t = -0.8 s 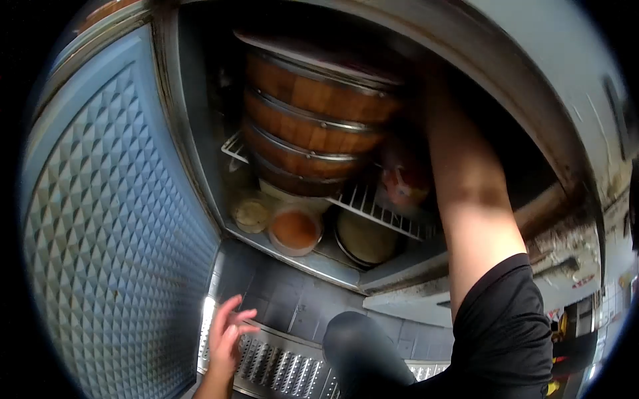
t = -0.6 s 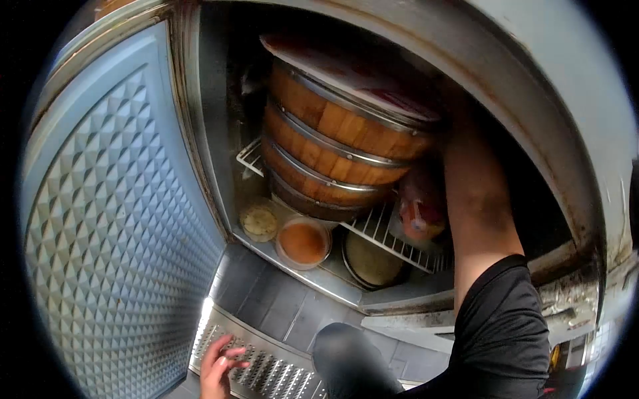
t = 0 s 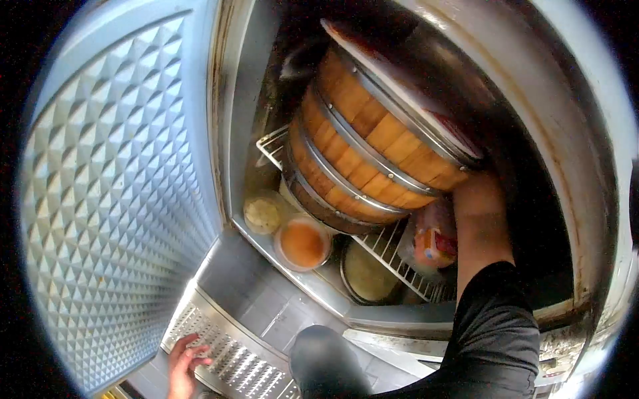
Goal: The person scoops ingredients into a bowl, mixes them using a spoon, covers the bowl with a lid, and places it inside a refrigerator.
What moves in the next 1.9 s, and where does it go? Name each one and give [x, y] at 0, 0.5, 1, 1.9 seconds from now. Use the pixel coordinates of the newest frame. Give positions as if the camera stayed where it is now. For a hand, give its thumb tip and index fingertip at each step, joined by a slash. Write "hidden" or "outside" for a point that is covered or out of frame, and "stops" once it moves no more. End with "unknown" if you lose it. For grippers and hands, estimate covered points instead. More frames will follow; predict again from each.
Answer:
left hand: [189, 352]/[194, 338] [202, 347]/[207, 332] [241, 373]/[242, 354] [226, 380]/[231, 361]

